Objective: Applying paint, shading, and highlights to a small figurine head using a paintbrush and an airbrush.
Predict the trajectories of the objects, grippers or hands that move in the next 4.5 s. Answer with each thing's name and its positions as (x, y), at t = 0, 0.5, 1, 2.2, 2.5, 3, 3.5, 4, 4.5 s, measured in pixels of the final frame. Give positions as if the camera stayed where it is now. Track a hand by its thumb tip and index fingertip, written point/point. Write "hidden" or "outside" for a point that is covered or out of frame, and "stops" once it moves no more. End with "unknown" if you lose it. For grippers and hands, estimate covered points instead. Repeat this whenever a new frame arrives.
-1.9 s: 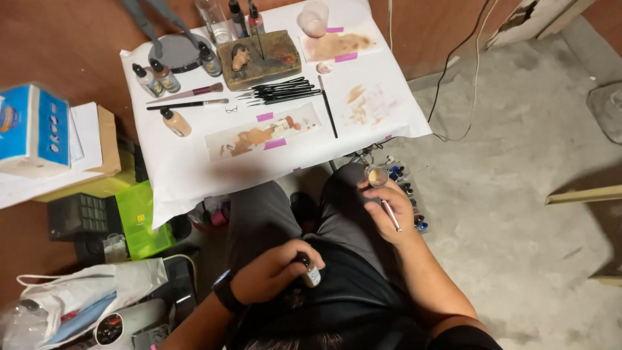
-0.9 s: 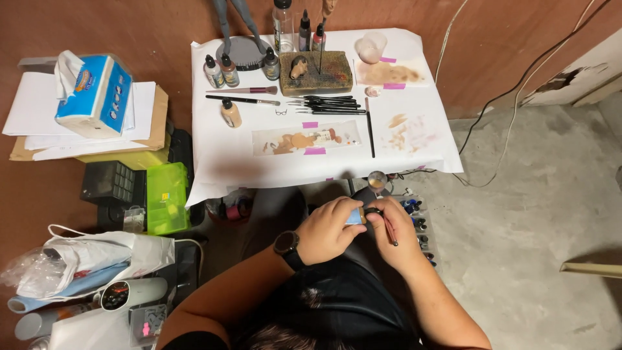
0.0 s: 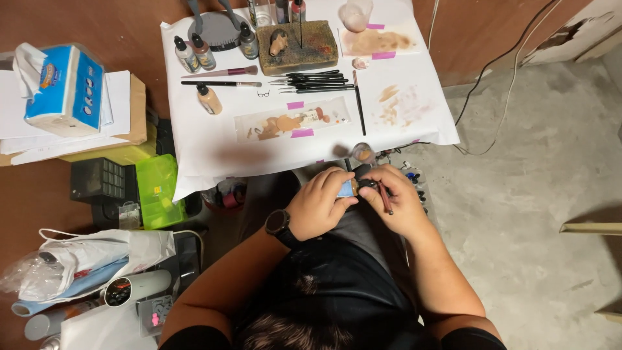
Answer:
red airbrush with clear paint cup: (379, 187) (402, 186) (386, 199) (388, 200) (391, 193) (392, 174) (379, 167) stops
brown paint bottle with blue label: (346, 189) (341, 177) (368, 154) (372, 154) (355, 150) (351, 174) (345, 175) stops
black paint bottle cap: (365, 184) (387, 182) (371, 196) (374, 197) (375, 191) (377, 173) (366, 171) stops
left hand: (355, 197)/(353, 172) (347, 187)/(351, 163) (364, 153)/(375, 143) (366, 150)/(379, 143) (361, 160)/(360, 137) (357, 181)/(361, 163) (353, 181)/(357, 170) (353, 185)/(355, 169) (356, 190)/(354, 169)
right hand: (359, 189)/(361, 178) (383, 187)/(385, 175) (368, 201)/(370, 190) (371, 202)/(373, 189) (370, 196)/(372, 183) (371, 178)/(373, 165) (365, 181)/(361, 163) (361, 178)/(362, 170) (364, 180)/(363, 168)

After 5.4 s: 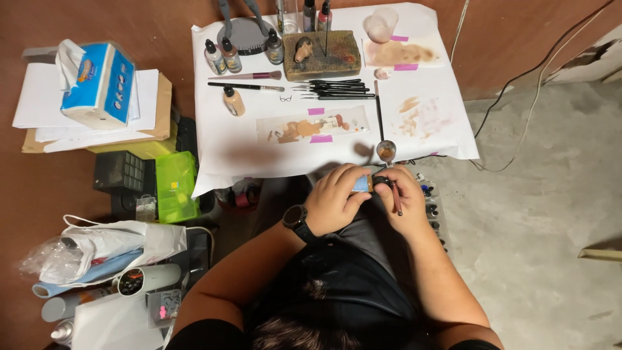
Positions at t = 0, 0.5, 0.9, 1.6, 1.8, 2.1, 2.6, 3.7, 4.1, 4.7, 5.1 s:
red airbrush with clear paint cup: (393, 183) (440, 204) (440, 204) (459, 210) (467, 218) (465, 221) (464, 214) (462, 220) (456, 211) (454, 214) (464, 215)
brown paint bottle with blue label: (362, 184) (228, 133) (223, 124) stops
black paint bottle cap: (380, 181) (229, 121) (220, 112) stops
left hand: (370, 193)/(370, 169) (240, 133)/(229, 118) (228, 128)/(220, 115) (306, 218)/(305, 216) (316, 223)/(303, 227) (318, 220)/(302, 228) (317, 219)/(301, 226) (318, 220)/(301, 226) (317, 219)/(300, 226) (316, 219)/(299, 225) (340, 147)/(337, 152)
right hand: (376, 183)/(378, 179) (434, 195)/(416, 197) (434, 206)/(417, 201) (451, 204)/(437, 205) (458, 214)/(444, 211) (453, 212)/(440, 216) (452, 208)/(446, 207) (447, 215)/(438, 211) (441, 203)/(437, 205) (438, 208)/(436, 216) (450, 206)/(442, 212)

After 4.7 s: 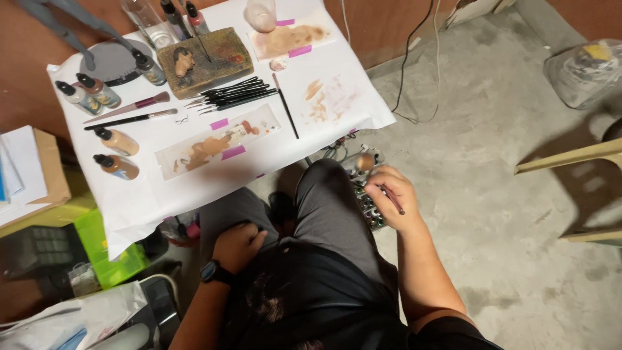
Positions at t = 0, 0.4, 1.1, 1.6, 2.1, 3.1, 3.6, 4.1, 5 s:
red airbrush with clear paint cup: (384, 189) (394, 185) (421, 187) (412, 168) (364, 27) (326, 5) (333, 3) (353, 5) (488, 49)
gray-haired figurine head on a stick: hidden hidden outside outside (246, 87) (246, 134) (241, 133) (245, 131) (317, 18)
left hand: (265, 232)/(251, 244) (254, 159)/(256, 163) (198, 30)/(207, 22) (194, 25)/(207, 23) (242, 139)/(250, 132) (239, 173)/(252, 170) (236, 172)/(249, 169) (243, 170)/(254, 169) (303, 87)/(308, 90)
right hand: (368, 188)/(370, 195) (379, 181)/(375, 189) (409, 180)/(402, 189) (399, 164)/(392, 163) (356, 26)/(356, 21) (322, 9)/(324, 9) (327, 4)/(330, 5) (345, 6)/(345, 5) (475, 39)/(486, 23)

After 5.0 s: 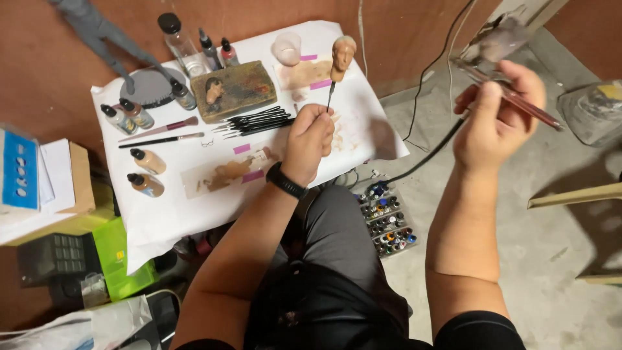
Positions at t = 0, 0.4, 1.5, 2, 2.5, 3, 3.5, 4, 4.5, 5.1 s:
red airbrush with clear paint cup: (505, 93) (512, 154) (473, 121) (466, 115) (464, 113) (468, 114) (468, 115) (463, 115) (477, 114) (465, 119)
gray-haired figurine head on a stick: (343, 55) (409, 67) (401, 63) (403, 64) (404, 64) (407, 65) (408, 66) (410, 66) (407, 66) (405, 66)
left hand: (326, 116)/(330, 119) (388, 118)/(390, 120) (387, 113)/(388, 112) stops
right hand: (493, 84)/(504, 70) (504, 149)/(521, 137) (465, 114)/(478, 101) (456, 109)/(468, 99) (453, 106)/(465, 96) (459, 108)/(471, 99) (459, 108)/(469, 100) (453, 109)/(464, 100) (468, 109)/(481, 98) (454, 113)/(466, 103)

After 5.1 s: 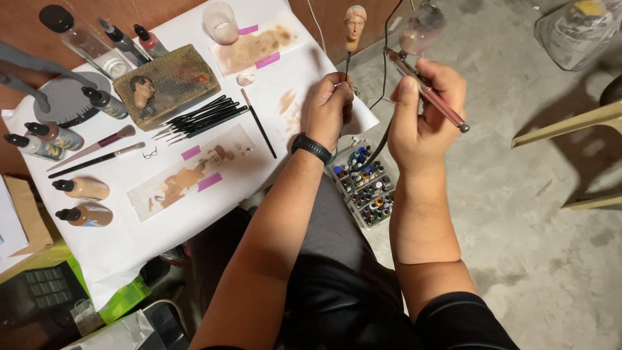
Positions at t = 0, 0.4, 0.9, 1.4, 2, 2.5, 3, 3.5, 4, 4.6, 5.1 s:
red airbrush with clear paint cup: (424, 87) (423, 85) (417, 76) (416, 76) (420, 78) (422, 87) (425, 85) (423, 82) (432, 86) (419, 80) (415, 82)
right hand: (410, 82)/(422, 68) (409, 78)/(419, 66) (404, 69)/(416, 54) (404, 68)/(414, 57) (406, 71)/(416, 60) (409, 81)/(420, 71) (412, 80)/(422, 68) (410, 78)/(421, 65) (419, 82)/(430, 63) (406, 74)/(416, 62) (403, 76)/(412, 64)

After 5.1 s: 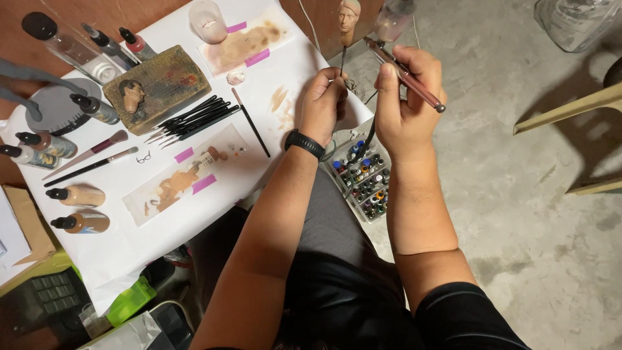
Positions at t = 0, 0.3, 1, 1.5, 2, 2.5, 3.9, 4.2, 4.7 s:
red airbrush with clear paint cup: (402, 73) (414, 73) (411, 79) (420, 78) (421, 73) (411, 64) (398, 68) stops
right hand: (390, 68)/(399, 55) (400, 67)/(410, 55) (399, 76)/(408, 64) (407, 74)/(417, 61) (409, 68)/(419, 58) (399, 57)/(408, 40) (387, 64)/(397, 52) stops

